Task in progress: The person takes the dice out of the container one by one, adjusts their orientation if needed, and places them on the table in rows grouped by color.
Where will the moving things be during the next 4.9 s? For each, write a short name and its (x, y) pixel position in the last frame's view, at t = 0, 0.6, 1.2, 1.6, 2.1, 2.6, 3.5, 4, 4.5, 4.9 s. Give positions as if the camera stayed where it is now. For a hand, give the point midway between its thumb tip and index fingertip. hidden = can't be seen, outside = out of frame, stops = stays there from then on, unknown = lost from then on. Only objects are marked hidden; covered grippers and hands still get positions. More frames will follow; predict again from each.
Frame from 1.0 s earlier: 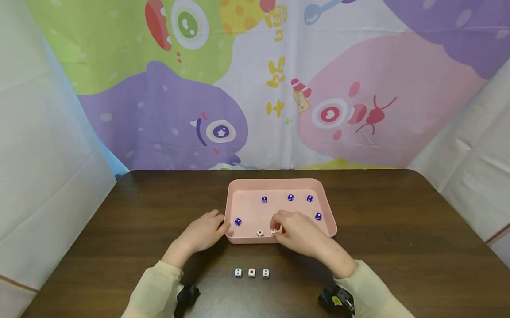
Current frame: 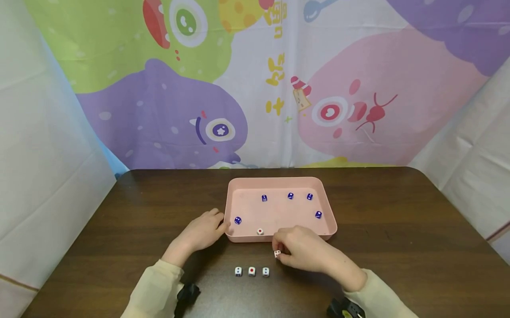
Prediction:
white die with red pips: (277, 254) (278, 269) stops
right hand: (275, 248) (276, 262) (276, 263) (276, 256) (270, 237) (258, 224) (248, 230) (250, 233) (253, 230) (260, 225)

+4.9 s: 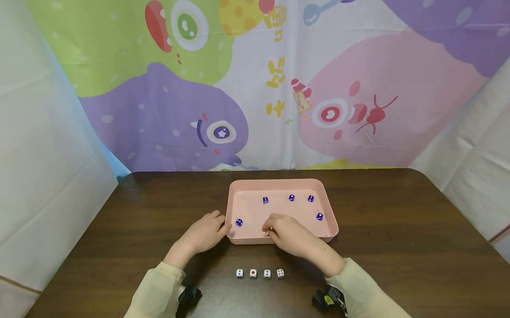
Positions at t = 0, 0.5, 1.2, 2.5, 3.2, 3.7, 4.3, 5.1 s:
white die with red pips: (268, 233) (273, 232) (280, 239) (291, 265) (292, 271) stops
right hand: (261, 227) (268, 225) (276, 233) (285, 259) (286, 263) (287, 252) (299, 221) (311, 213)

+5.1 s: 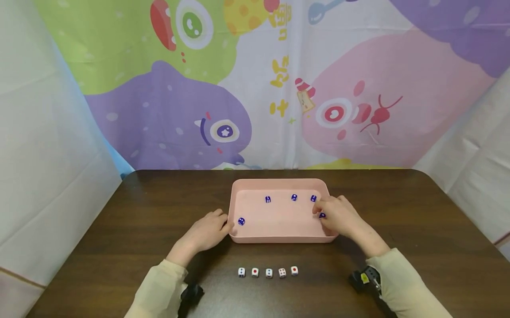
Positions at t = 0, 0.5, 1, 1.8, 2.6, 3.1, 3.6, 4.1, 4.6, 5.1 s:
blue die: (322, 216) (322, 216) (319, 217) (305, 221) (286, 238) (267, 259) (248, 279) (236, 294) (237, 299) (240, 298)
right hand: (314, 213) (316, 214) (312, 215) (296, 218) (279, 234) (260, 256) (243, 275) (234, 290) (235, 295) (236, 285)

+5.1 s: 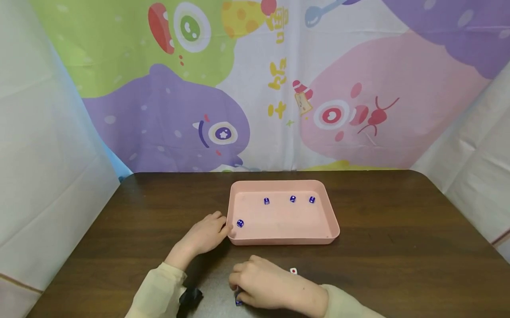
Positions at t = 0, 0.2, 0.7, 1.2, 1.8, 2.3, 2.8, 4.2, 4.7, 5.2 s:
blue die: (240, 223) (240, 223) (240, 223) (240, 223) (240, 223) (240, 225) (245, 228) (249, 229) (252, 233) (251, 241)
right hand: (235, 287) (237, 274) (244, 245) (245, 230) (241, 220) (238, 220) (243, 223) (246, 223) (248, 228) (248, 236)

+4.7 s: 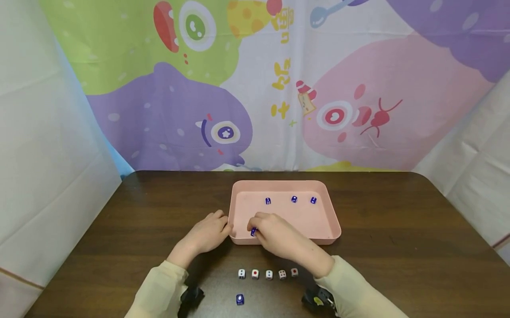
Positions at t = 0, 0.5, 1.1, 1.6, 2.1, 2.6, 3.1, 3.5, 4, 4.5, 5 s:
blue die: (253, 232) (253, 240) (253, 258) (254, 276) (254, 289) (253, 298) stops
right hand: (250, 227) (250, 235) (250, 252) (250, 270) (251, 282) (250, 290) (251, 287) (252, 273) (260, 249) (261, 231) (266, 212)

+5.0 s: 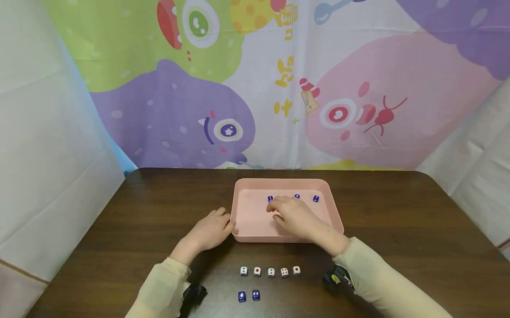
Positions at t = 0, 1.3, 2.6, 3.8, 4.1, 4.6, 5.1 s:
blue die: (270, 199) (273, 204) (277, 209) (276, 232) (275, 239) (274, 255) (273, 276)
right hand: (268, 210) (267, 203) (273, 207) (270, 230) (269, 237) (267, 252) (267, 274)

